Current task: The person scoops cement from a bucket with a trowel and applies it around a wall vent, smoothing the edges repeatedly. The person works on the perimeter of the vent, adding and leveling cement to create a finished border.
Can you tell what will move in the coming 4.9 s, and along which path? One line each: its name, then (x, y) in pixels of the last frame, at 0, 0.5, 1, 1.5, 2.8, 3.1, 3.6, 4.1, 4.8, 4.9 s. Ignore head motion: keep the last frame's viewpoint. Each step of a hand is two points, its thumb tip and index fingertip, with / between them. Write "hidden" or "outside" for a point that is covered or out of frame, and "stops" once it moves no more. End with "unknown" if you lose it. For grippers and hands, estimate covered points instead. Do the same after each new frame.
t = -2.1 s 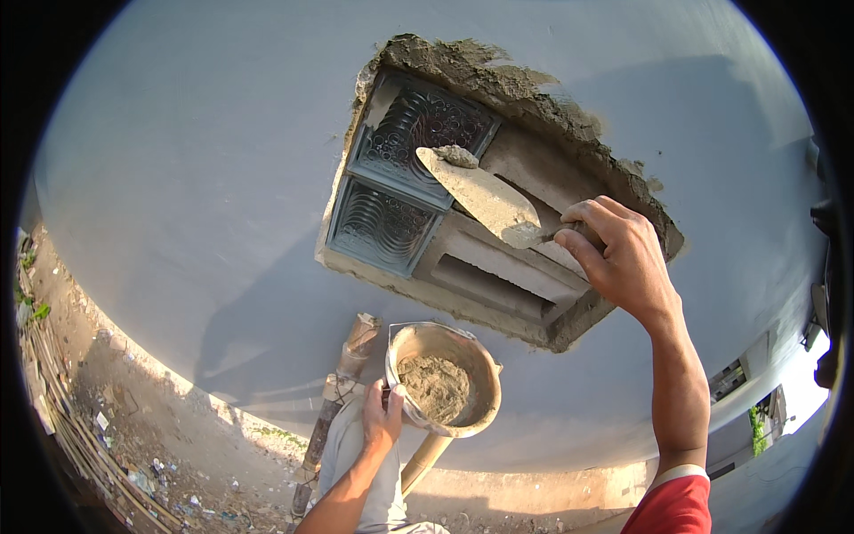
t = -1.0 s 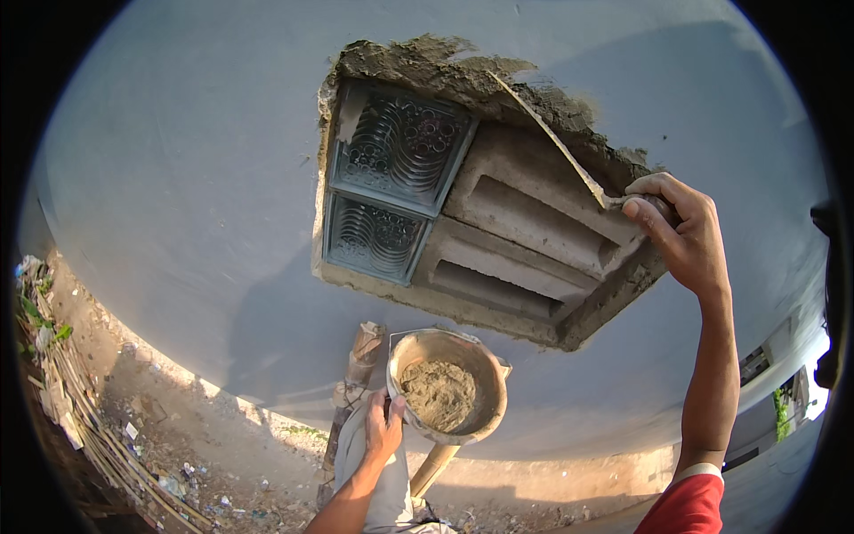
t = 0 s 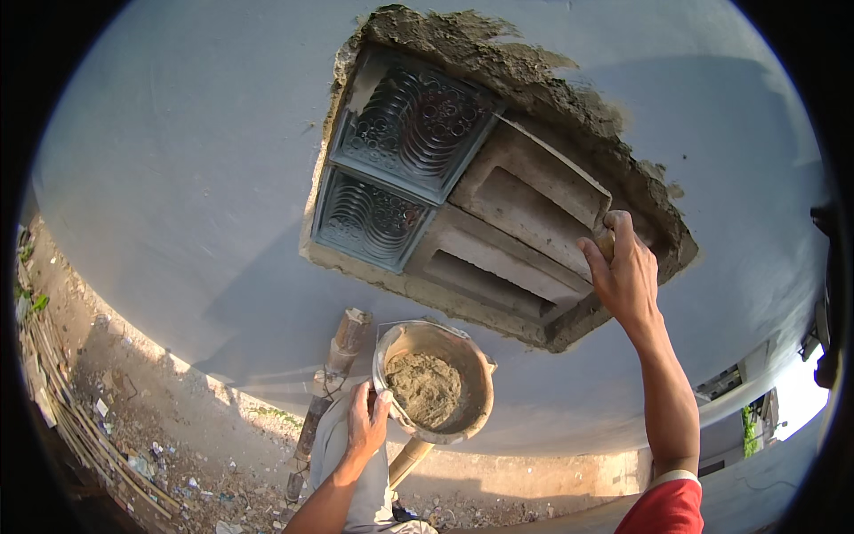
pointed trowel with wooden handle: (571, 176) (578, 164) (594, 172) (591, 193) (501, 125) (532, 151) (555, 166) (618, 222) (455, 406) (462, 412)
left hand: (385, 397)/(377, 386) (383, 395)/(376, 385) (384, 395)/(376, 385) (381, 395)/(371, 385) (378, 398)/(365, 381) (377, 396)/(368, 383) (375, 397)/(363, 382) (373, 393)/(368, 385) (364, 387)/(359, 374) (364, 382)/(364, 372)
right hand: (587, 241)/(607, 225) (590, 221)/(613, 206) (608, 230)/(630, 213) (605, 258)/(626, 244) (541, 174)/(523, 195) (573, 200)/(556, 223) (602, 208)/(582, 230) (658, 281)/(633, 290) (492, 447)/(469, 454) (483, 458)/(466, 456)

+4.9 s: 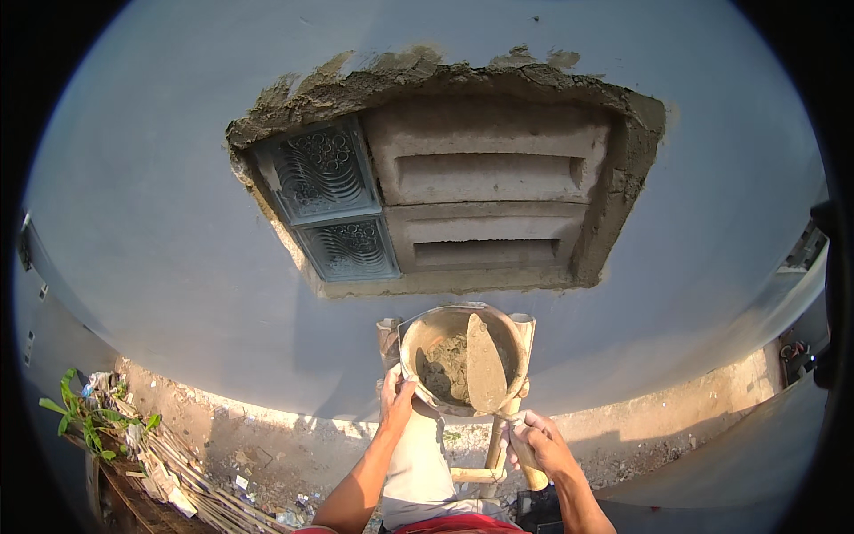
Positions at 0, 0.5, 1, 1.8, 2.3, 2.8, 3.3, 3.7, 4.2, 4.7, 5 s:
pointed trowel with wooden handle: (487, 380) (547, 380) (558, 371) (555, 346) (548, 340) (545, 337) (541, 337) (540, 337) (539, 333) (490, 340) (488, 345)
left hand: (411, 378)/(412, 369) (407, 326)/(408, 327) (399, 324)/(407, 330) (429, 317)/(425, 304) (433, 318)/(430, 304) (438, 316)/(437, 303) (445, 321)/(446, 300) (448, 323)/(453, 300) (421, 323)/(419, 303) (399, 346)/(407, 352) (401, 346)/(408, 351)
right hand: (516, 422)/(505, 423) (555, 436)/(553, 428) (536, 411)/(541, 410) (522, 384)/(531, 384) (518, 385)/(528, 382) (517, 386)/(525, 382) (515, 385)/(523, 380) (515, 385)/(524, 380) (533, 384)/(544, 379) (520, 369)/(519, 361) (530, 364)/(533, 361)

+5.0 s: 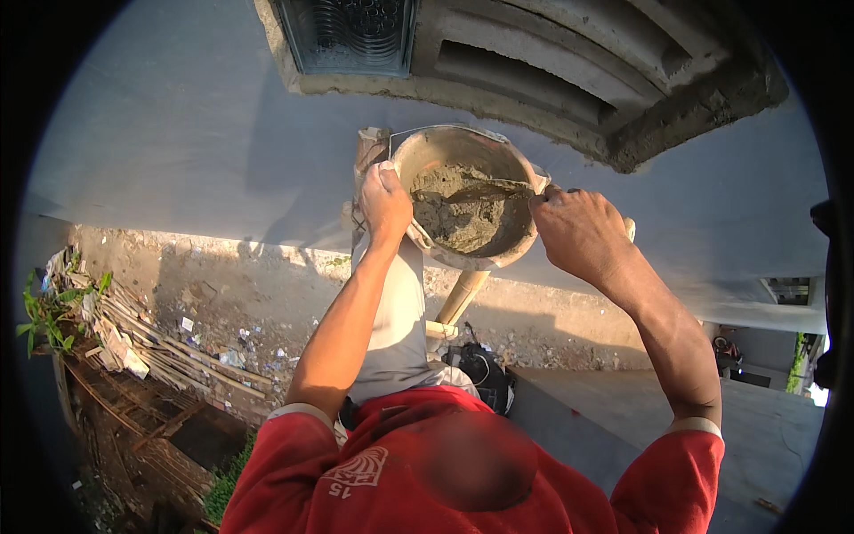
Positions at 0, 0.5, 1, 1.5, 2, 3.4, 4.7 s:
pointed trowel with wooden handle: (504, 188) (499, 179) (477, 196) (507, 153) (502, 223) (517, 178) (508, 204)
right hand: (551, 229)/(553, 226) (553, 196)/(561, 197) (517, 184)/(538, 192) (546, 156)/(547, 160) (529, 195)/(557, 209) (566, 181)/(571, 183) (559, 201)/(561, 200)

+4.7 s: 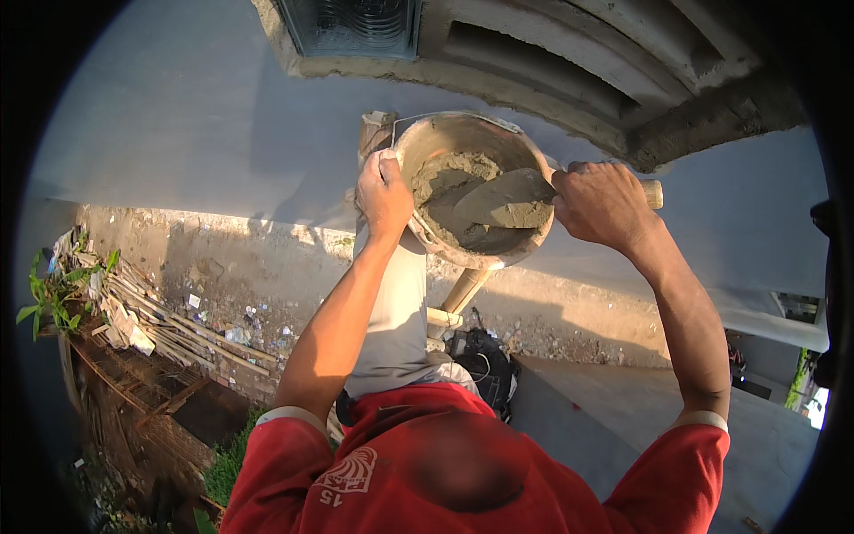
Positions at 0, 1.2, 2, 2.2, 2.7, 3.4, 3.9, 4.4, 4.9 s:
pointed trowel with wooden handle: (518, 199) (531, 201) (679, 92) (647, 91) hidden outside hidden hidden (634, 21)
right hand: (573, 199)/(575, 198) (592, 239)/(607, 226) (768, 186)/(779, 160) (756, 191)/(767, 159) unknown

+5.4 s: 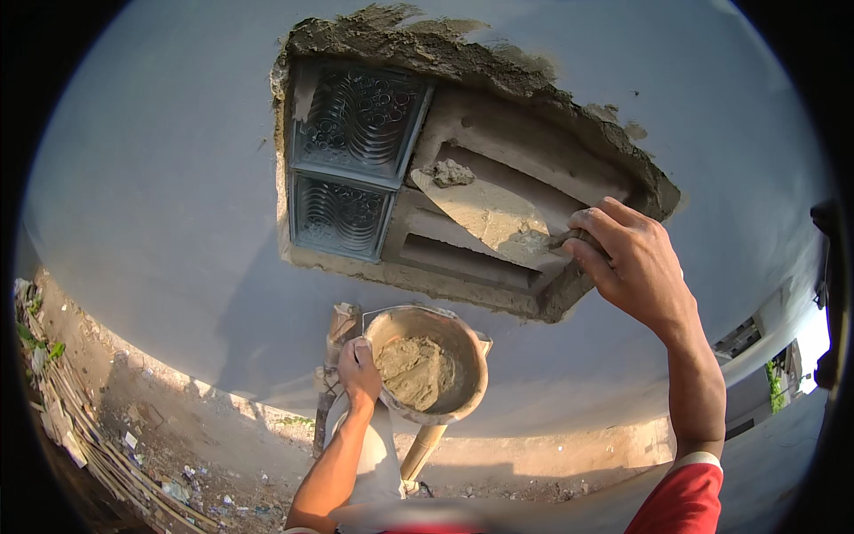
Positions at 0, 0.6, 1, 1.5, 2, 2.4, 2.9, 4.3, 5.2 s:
pointed trowel with wooden handle: (504, 222) (603, 106) (498, 336) (446, 367) (446, 371) (487, 327) (544, 325) (608, 122) (568, 264)
right hand: (572, 246)/(577, 225) (655, 164)/(661, 153) (548, 339)/(558, 333) (490, 364)/(493, 361) (497, 382)/(499, 379) (544, 350)/(553, 335) (620, 339)/(621, 312) (659, 158)/(659, 151) (632, 273)/(631, 257)

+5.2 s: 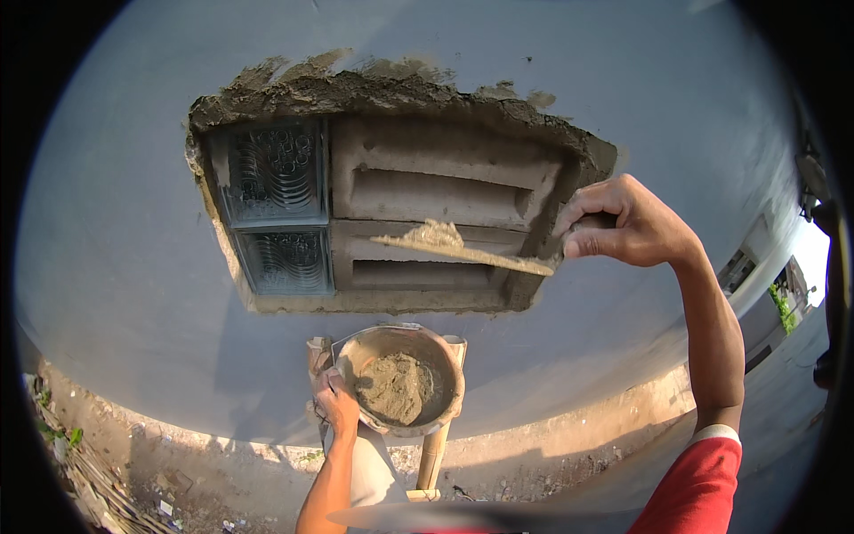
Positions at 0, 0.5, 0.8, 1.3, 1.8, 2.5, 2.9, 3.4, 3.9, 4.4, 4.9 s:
pointed trowel with wooden handle: (491, 259) (486, 323) (441, 357) (422, 391) (440, 377) (526, 261) (552, 273) (522, 262) (525, 135) (535, 139) (574, 114)
right hand: (562, 252)/(561, 234) (542, 323)/(547, 311) (483, 349)/(481, 345) (469, 384)/(471, 375) (489, 383)/(494, 371) (591, 278)/(595, 260) (617, 288)/(621, 266) (595, 278)/(600, 245) (581, 156)/(592, 151) (589, 157)/(598, 138) (621, 146)/(630, 136)

